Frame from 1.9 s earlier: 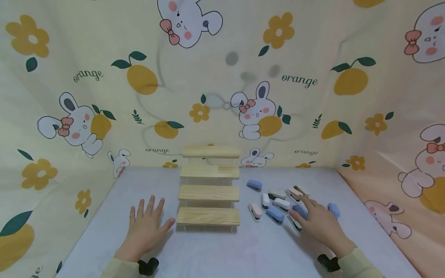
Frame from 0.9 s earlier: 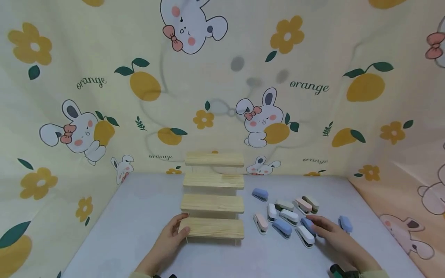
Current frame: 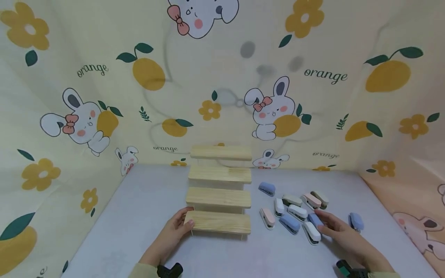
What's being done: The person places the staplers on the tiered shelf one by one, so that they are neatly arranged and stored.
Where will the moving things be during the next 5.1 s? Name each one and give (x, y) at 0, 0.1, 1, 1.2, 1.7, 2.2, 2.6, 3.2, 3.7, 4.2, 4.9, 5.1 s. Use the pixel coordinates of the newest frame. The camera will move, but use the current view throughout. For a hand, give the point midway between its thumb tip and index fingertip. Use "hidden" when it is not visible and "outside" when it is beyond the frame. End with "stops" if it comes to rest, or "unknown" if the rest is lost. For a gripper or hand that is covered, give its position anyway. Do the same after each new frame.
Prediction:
blue mini stapler: (316, 222) (315, 222) (332, 224) (322, 212) (272, 171) (228, 145) (207, 146) (198, 148) stops
right hand: (319, 217) (319, 217) (335, 215) (324, 203) (275, 166) (233, 139) (210, 139) (199, 146) (201, 147) (215, 150) (261, 182) (265, 194)

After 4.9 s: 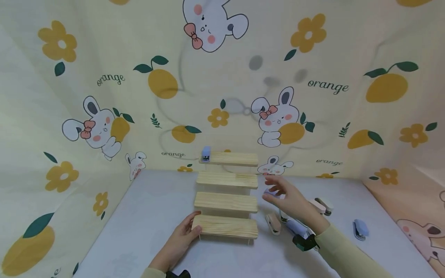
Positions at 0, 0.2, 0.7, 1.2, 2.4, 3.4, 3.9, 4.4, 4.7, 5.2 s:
pink mini stapler: (273, 224) (273, 224) (273, 222) (273, 222) (281, 184) (235, 154) (229, 154) stops
right hand: (267, 187) (271, 199) (273, 216) (273, 221) (284, 182) (236, 151) (230, 151) (230, 153) (231, 153) (236, 155)

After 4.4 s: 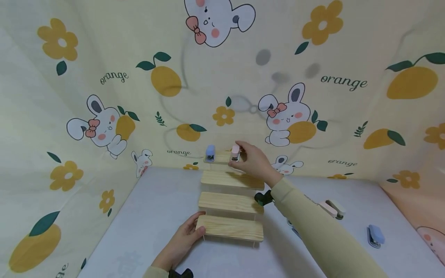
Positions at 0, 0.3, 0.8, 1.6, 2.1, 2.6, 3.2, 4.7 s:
white mini stapler: (326, 248) (326, 248) (326, 248) (326, 248) (326, 248) (325, 243) (326, 243) (320, 211)
right hand: (236, 153) (237, 153) (242, 155) (298, 201) (319, 222) (323, 229) (323, 237) (318, 207)

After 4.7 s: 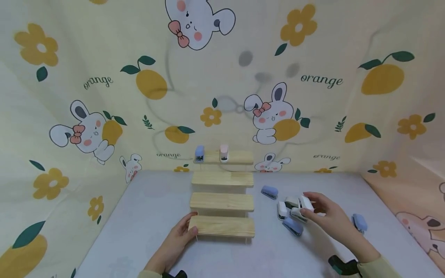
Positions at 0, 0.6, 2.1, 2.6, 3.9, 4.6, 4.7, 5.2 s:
white mini stapler: (306, 205) (284, 183) (248, 153) stops
right hand: (305, 200) (284, 180) (249, 151) (249, 153) (293, 203) (297, 218) (296, 219) (291, 224)

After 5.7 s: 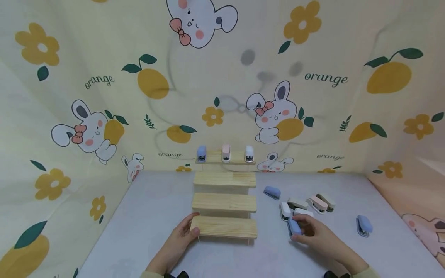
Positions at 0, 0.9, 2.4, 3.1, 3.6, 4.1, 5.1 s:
blue mini stapler: (294, 228) (295, 224) (220, 175) (201, 173) stops
right hand: (295, 226) (295, 219) (224, 175) (205, 174) (203, 177) (203, 176) (229, 185)

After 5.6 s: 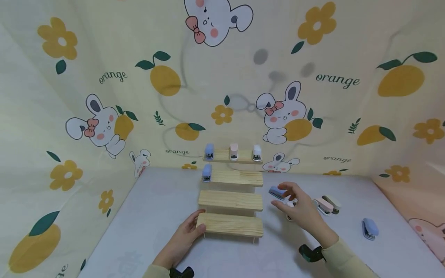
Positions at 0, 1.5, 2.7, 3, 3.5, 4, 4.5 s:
white mini stapler: hidden (309, 217) (309, 224) (306, 217) (288, 193) (265, 182) (241, 175)
right hand: (279, 193) (306, 213) (309, 218) (305, 212) (289, 191) (267, 180) (244, 175)

